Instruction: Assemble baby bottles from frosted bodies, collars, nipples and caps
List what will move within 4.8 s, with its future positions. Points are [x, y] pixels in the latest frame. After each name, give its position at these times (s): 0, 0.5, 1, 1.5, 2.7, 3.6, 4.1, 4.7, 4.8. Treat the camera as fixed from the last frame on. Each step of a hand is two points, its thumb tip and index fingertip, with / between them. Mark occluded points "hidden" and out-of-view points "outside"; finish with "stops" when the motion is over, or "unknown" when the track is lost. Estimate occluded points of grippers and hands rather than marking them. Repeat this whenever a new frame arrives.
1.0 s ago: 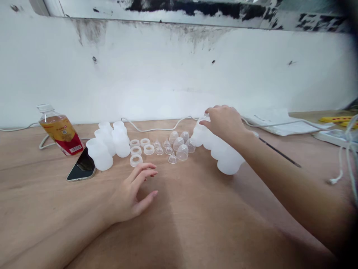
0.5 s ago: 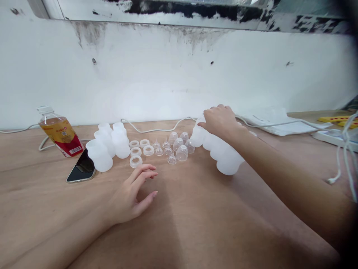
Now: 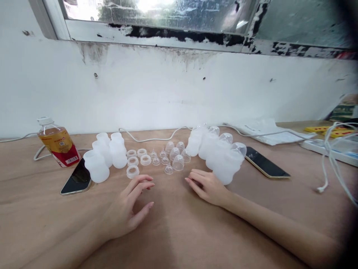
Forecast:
translucent screw collar: [133, 172] [133, 172] [133, 172] [133, 172] [134, 171] [142, 185] [145, 183] [147, 184] [148, 184]
clear silicone nipple: [169, 169] [169, 169] [169, 169] [169, 169] [168, 169] [162, 186] [161, 180] [157, 184] [154, 184]
left hand: [148, 202]/[156, 188] [148, 201]/[155, 188] [152, 230]/[160, 188] [148, 233]/[156, 191] [137, 181]/[136, 171] [142, 191]/[145, 176] [144, 190]/[146, 175] [149, 192]/[149, 176] [148, 191]/[149, 176]
right hand: [188, 179]/[193, 186] [193, 172]/[201, 181] [171, 210]/[158, 189] [166, 216]/[151, 196] [170, 172]/[172, 162] [164, 191]/[157, 183] [164, 185]/[159, 176] [155, 189]/[149, 178] [156, 185]/[148, 177]

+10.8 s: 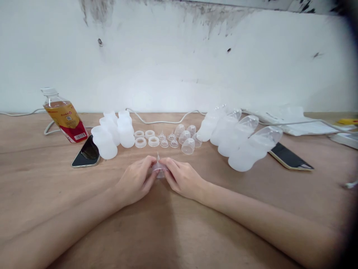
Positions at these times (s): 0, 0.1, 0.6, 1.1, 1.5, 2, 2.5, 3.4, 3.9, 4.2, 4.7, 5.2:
translucent screw collar: [159, 170] [159, 170] [159, 166] [165, 157] [168, 156] [168, 156] [170, 156] [167, 163] [168, 163] [169, 160] stops
clear silicone nipple: [159, 167] [159, 167] [160, 159] [173, 154] [175, 155] [175, 155] [177, 156] [174, 162] [175, 162] [176, 161] stops
frosted bottle body: [105, 143] [105, 143] [105, 143] [105, 143] [115, 142] [139, 152] [145, 158] [142, 170] [145, 165] [146, 161] stops
left hand: [155, 170]/[157, 169] [156, 170]/[158, 170] [151, 168]/[155, 164] [120, 137]/[93, 115] [127, 151]/[109, 132] [143, 162]/[137, 141] [144, 166]/[143, 149] [147, 160]/[151, 170] [146, 172]/[153, 158] [137, 158]/[141, 146] [138, 157]/[139, 144] [139, 160]/[141, 147]
right hand: [166, 170]/[159, 166] [166, 171]/[160, 169] [161, 172]/[161, 159] [166, 166]/[167, 147] [168, 165]/[167, 150] [167, 163]/[167, 149] [168, 165]/[169, 148] [166, 175]/[161, 156] [165, 173]/[161, 156] [165, 171]/[163, 154] stops

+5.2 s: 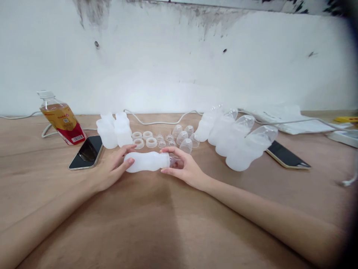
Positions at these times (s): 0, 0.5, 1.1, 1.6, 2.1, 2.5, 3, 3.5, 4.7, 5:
translucent screw collar: [166, 160] [167, 159] [163, 164] [164, 163] [161, 159] [160, 162] [161, 162] [163, 165] [154, 149] [154, 151]
clear silicone nipple: [173, 160] [173, 159] [171, 164] [171, 163] [168, 158] [168, 162] [169, 160] [169, 162] [161, 144] [161, 147]
frosted bottle body: [144, 161] [144, 161] [143, 165] [142, 164] [143, 165] [140, 168] [142, 167] [142, 171] [136, 163] [136, 164]
clear dome cap: [186, 146] [186, 146] [186, 146] [186, 146] [186, 146] [186, 146] [186, 146] [186, 146] [175, 146] [173, 146]
left hand: [135, 161]/[138, 148] [136, 161]/[138, 147] [139, 175]/[143, 157] [138, 170]/[140, 160] [145, 173]/[145, 157] [144, 178]/[146, 162] [143, 175]/[146, 158] [146, 174]/[149, 163] [138, 159]/[143, 155] [141, 161]/[143, 155]
right hand: [163, 171]/[161, 153] [163, 171]/[162, 153] [161, 176]/[157, 157] [160, 171]/[158, 157] [161, 169]/[159, 146] [159, 174]/[157, 152] [160, 174]/[158, 152] [167, 162]/[159, 158] [182, 143]/[179, 143] [182, 145]/[178, 142]

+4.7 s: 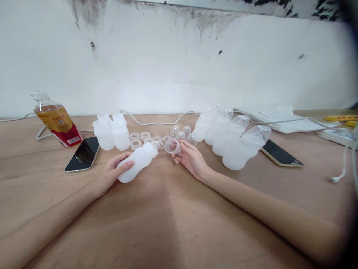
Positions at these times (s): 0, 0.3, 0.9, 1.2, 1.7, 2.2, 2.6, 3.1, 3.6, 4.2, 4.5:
translucent screw collar: [152, 149] [152, 152] [157, 159] [157, 160] [159, 162] [209, 117] [218, 123] stops
clear silicone nipple: [158, 145] [159, 148] [164, 156] [165, 157] [166, 159] [215, 108] [223, 116] stops
frosted bottle body: [134, 164] [134, 165] [138, 168] [138, 169] [139, 170] [192, 139] [210, 140] stops
clear dome cap: [172, 146] [171, 147] [167, 156] [166, 157] [167, 159] [216, 107] [224, 115] stops
left hand: [136, 160]/[141, 156] [139, 162]/[141, 156] [142, 171]/[142, 160] [141, 172]/[142, 161] [144, 173]/[144, 162] [143, 171]/[148, 157] [143, 171]/[151, 162] [143, 171]/[151, 163] [151, 194]/[157, 166] unknown
right hand: [179, 143]/[176, 143] [180, 145]/[176, 143] [169, 162]/[165, 148] [169, 164]/[164, 150] [167, 168]/[162, 153] [205, 115]/[211, 104] [212, 121]/[220, 114] [214, 121]/[219, 111] [165, 176]/[161, 151] [159, 191]/[154, 166] [159, 191]/[154, 166]

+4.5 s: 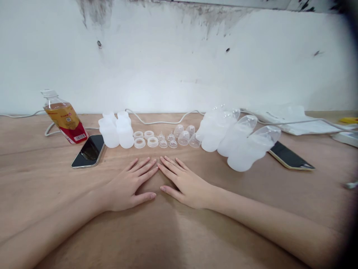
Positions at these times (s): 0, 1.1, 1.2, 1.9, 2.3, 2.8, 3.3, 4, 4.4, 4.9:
translucent screw collar: [152, 142] [152, 142] [152, 142] [153, 160] [148, 148] [150, 151] [154, 155] [157, 156] [162, 161] [161, 163]
clear silicone nipple: [172, 143] [172, 143] [172, 143] [173, 143] [167, 160] [165, 152] [168, 152] [162, 153] [162, 162] [162, 166]
right hand: [162, 190]/[157, 164] [172, 162]/[166, 154] [175, 153]/[170, 143] [176, 143]/[174, 142] [167, 164]/[166, 159] [170, 157]/[161, 149] [169, 156]/[166, 148] [167, 160]/[160, 148] [165, 160]/[163, 161] [165, 163]/[161, 162]

